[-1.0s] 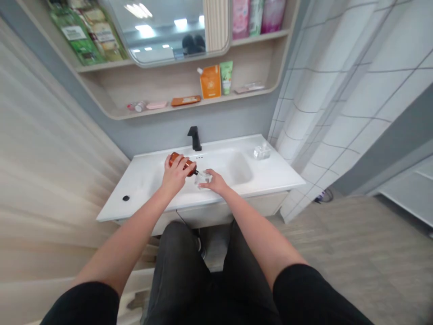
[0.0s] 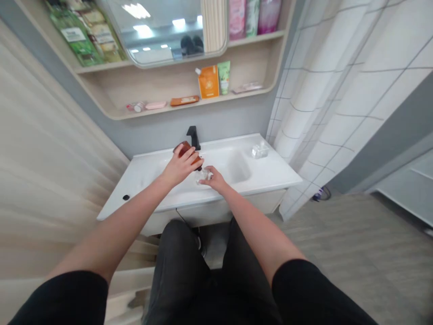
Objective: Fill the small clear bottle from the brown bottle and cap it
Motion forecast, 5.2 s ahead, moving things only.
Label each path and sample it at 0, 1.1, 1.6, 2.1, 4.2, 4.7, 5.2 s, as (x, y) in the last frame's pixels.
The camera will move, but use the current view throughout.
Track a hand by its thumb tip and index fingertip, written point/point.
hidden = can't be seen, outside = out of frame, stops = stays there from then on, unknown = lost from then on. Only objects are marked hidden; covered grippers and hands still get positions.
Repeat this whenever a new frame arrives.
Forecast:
brown bottle: (188, 155) (186, 159) (170, 181) (170, 181) (121, 179) stops
small clear bottle: hidden (204, 175) (204, 175) hidden (270, 163) (271, 164) (258, 171)
white pump cap: (140, 185) (140, 185) (140, 185) (140, 185) hidden hidden (162, 172)
left hand: (193, 165)/(204, 162) (190, 168)/(200, 160) (177, 181)/(166, 174) (176, 183)/(166, 175) (148, 186)/(147, 183) (154, 181)/(156, 178) (163, 174)/(160, 165)

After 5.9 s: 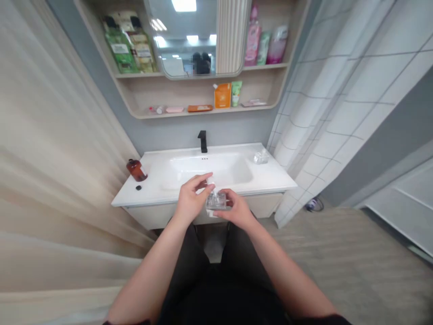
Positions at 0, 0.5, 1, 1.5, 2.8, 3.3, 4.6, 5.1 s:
small clear bottle: (216, 202) (213, 212) (212, 215) (214, 215) (214, 218) (214, 218) (252, 184) (273, 169)
white pump cap: (211, 183) (210, 204) (209, 207) (211, 209) (211, 212) (211, 212) (254, 181) (276, 165)
left hand: (213, 185)/(211, 174) (213, 209)/(213, 197) (210, 213)/(211, 201) (209, 213)/(217, 201) (212, 218)/(221, 204) (210, 217)/(220, 202) (184, 188)/(185, 186) (182, 188)/(182, 188)
right hand: (213, 214)/(218, 195) (208, 224)/(213, 203) (207, 228)/(212, 205) (209, 228)/(214, 204) (211, 229)/(213, 204) (211, 231)/(213, 203) (246, 186)/(257, 180) (267, 169)/(281, 168)

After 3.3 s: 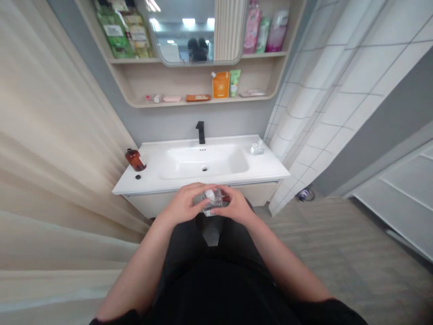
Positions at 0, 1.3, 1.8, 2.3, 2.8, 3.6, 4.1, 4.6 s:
small clear bottle: (212, 200) (248, 172) (268, 159) (264, 156) stops
white pump cap: (210, 195) (250, 170) (272, 156) (269, 152) stops
small black cap: (138, 177) (138, 177) (138, 177) (138, 177) (137, 176) (129, 150) (128, 152) hidden
left hand: (209, 200)/(218, 187) (183, 177)/(184, 175) (181, 178)/(181, 177) (179, 174)/(179, 174) (141, 175)/(136, 172) (128, 145)/(123, 146) (136, 151)/(130, 150) unknown
right hand: (210, 212)/(211, 189) (243, 174)/(253, 169) (263, 159)/(276, 158) (265, 157)/(281, 155) (218, 170)/(218, 168) (216, 172)/(217, 172) stops

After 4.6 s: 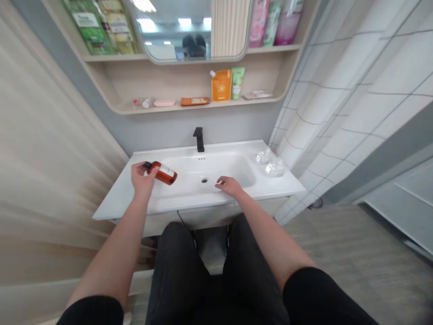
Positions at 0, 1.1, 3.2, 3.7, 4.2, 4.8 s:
brown bottle: hidden (206, 178) (211, 168) (263, 171) (284, 172) (282, 170)
small black cap: hidden (194, 174) (209, 155) (273, 163) (290, 162) (289, 160)
right hand: (216, 186)/(218, 184) (208, 188)/(206, 172) (210, 172)/(214, 166) (252, 178)/(270, 167) (274, 177)/(289, 170) (238, 188)/(240, 184)

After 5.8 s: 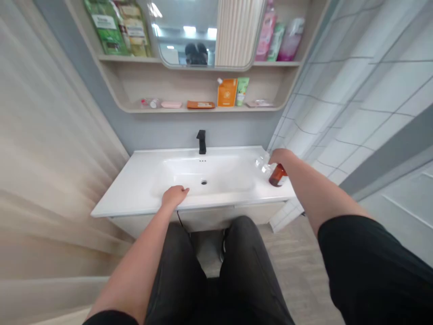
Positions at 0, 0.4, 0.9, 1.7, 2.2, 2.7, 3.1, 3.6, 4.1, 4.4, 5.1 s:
small clear bottle: (267, 169) (276, 157) (216, 183) (202, 186) stops
white pump cap: hidden hidden (218, 169) (202, 179) stops
left hand: (188, 188)/(185, 194) (188, 189)/(185, 193) (203, 190)/(199, 175) (201, 183)/(201, 175) (204, 185)/(205, 182) (205, 186)/(202, 181) (205, 187)/(201, 181) (206, 187)/(201, 181) (206, 187)/(200, 182) (206, 187)/(201, 182) (204, 184)/(202, 174)
right hand: (269, 161)/(272, 159) (274, 150)/(280, 149) (218, 170)/(219, 169) (202, 191)/(203, 181) (202, 195)/(201, 182) stops

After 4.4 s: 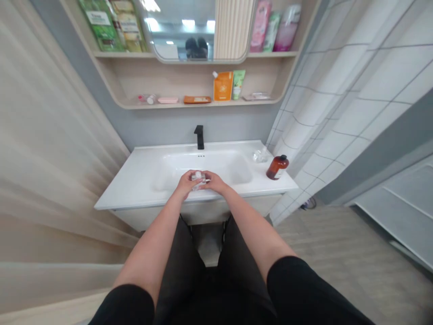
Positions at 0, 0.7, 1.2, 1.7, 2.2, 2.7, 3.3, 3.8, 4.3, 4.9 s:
small clear bottle: (198, 181) (198, 181) (198, 181) (199, 181) (199, 180) (199, 181) (197, 183) (175, 178) (134, 180) (135, 173)
white pump cap: (198, 175) (197, 173) (193, 163) (167, 169) (127, 181) hidden hidden hidden hidden hidden
left hand: (203, 180)/(198, 175) (201, 177)/(199, 167) (197, 166)/(196, 160) (167, 172)/(162, 168) (128, 182)/(126, 182) (128, 186)/(126, 180) (200, 191)/(195, 172) (183, 181)/(172, 173) (143, 180)/(125, 179) (144, 176)/(119, 172)
right hand: (198, 189)/(198, 175) (198, 188)/(199, 176) (198, 188)/(199, 176) (199, 188)/(200, 176) (199, 188)/(200, 176) (199, 188)/(200, 176) (198, 189)/(198, 177) (200, 181)/(200, 172) stops

